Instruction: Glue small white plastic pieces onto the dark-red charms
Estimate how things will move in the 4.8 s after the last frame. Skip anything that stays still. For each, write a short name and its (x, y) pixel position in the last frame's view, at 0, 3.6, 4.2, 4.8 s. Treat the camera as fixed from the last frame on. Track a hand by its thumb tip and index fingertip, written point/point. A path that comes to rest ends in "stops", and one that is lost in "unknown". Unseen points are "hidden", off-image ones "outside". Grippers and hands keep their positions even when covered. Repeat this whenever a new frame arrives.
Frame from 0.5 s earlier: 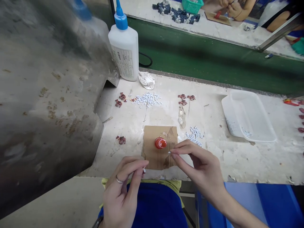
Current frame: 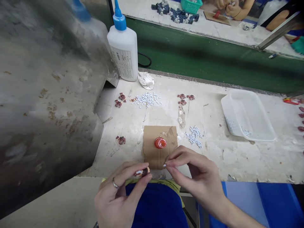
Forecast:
dark-red charm: (143, 172) (187, 107) stops
small white plastic piece: hidden (179, 138) (179, 139) (164, 144)
right hand: (169, 168)/(168, 171) (188, 141)/(182, 141) (182, 141)/(181, 143) (171, 145)/(164, 146)

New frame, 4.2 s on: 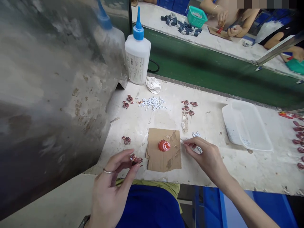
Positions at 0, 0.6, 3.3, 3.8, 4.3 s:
dark-red charm: (135, 160) (139, 159) (183, 108) stops
small white plastic piece: (182, 142) (169, 146) hidden hidden hidden
small white plastic piece: hidden hidden (182, 138) (169, 145) (171, 160)
left hand: (134, 164)/(132, 152) (136, 162)/(143, 152) unknown
right hand: (185, 145)/(184, 147) (175, 148)/(169, 149) (186, 140)/(182, 141) (175, 148)/(169, 148) (175, 161)/(173, 162)

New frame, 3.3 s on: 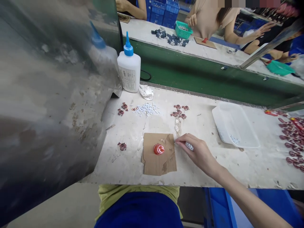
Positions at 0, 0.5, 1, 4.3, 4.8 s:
dark-red charm: hidden hidden (146, 178) (193, 110) (193, 110)
small white plastic piece: (175, 141) (163, 149) (163, 162) hidden hidden
right hand: (179, 142)/(175, 144) (168, 151)/(162, 151) (167, 163)/(164, 163) (187, 152)/(186, 152) (193, 155)/(188, 153)

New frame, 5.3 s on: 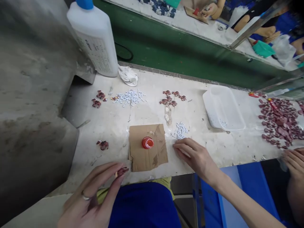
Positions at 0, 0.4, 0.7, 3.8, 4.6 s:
dark-red charm: (121, 172) (134, 170) (137, 168) (179, 101) (179, 101)
dark-red charm: hidden hidden hidden (93, 199) (118, 166)
small white plastic piece: (173, 146) (152, 143) (150, 145) hidden hidden
small white plastic piece: hidden hidden hidden (169, 132) (151, 145)
left hand: (122, 176)/(122, 169) (127, 176)/(129, 167) (130, 174)/(131, 169) (91, 207)/(94, 190) (115, 170)/(121, 160)
right hand: (179, 151)/(173, 150) (158, 145)/(154, 146) (157, 147)/(151, 149) (170, 134)/(170, 137) (157, 146)/(150, 147)

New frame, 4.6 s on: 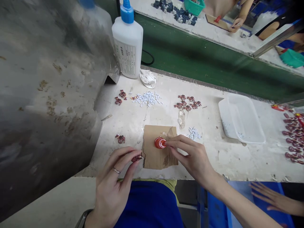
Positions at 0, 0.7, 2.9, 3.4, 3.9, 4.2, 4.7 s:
dark-red charm: (137, 158) (155, 169) (186, 91) stops
dark-red charm: hidden hidden hidden hidden (129, 165) (128, 165) (137, 161)
small white plastic piece: (165, 144) (161, 168) hidden hidden hidden hidden hidden
small white plastic piece: hidden hidden hidden hidden (182, 141) (181, 141) (166, 143)
left hand: (134, 161)/(140, 153) (153, 171)/(157, 165) unknown
right hand: (171, 146)/(165, 146) (167, 172)/(164, 173) (188, 142)/(185, 140) (185, 143)/(182, 143) (187, 144)/(182, 145) (185, 145)/(182, 146) (171, 145)/(166, 147)

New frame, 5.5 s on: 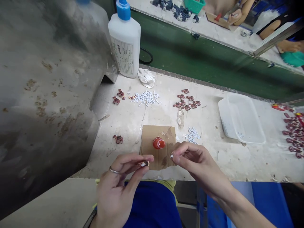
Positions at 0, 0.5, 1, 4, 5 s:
dark-red charm: (143, 164) (149, 169) (152, 172) (199, 91) (199, 91)
dark-red charm: hidden hidden hidden (125, 182) (134, 157)
small white plastic piece: (171, 156) (161, 169) (156, 169) hidden hidden
small white plastic piece: hidden hidden hidden (183, 140) (163, 144)
left hand: (142, 164)/(143, 158) (151, 173)/(152, 167) (153, 175)/(153, 171) (123, 185)/(128, 175) (130, 162)/(138, 154)
right hand: (172, 156)/(175, 159) (166, 171)/(165, 176) (165, 173)/(158, 175) (187, 144)/(183, 142) (170, 147)/(164, 147)

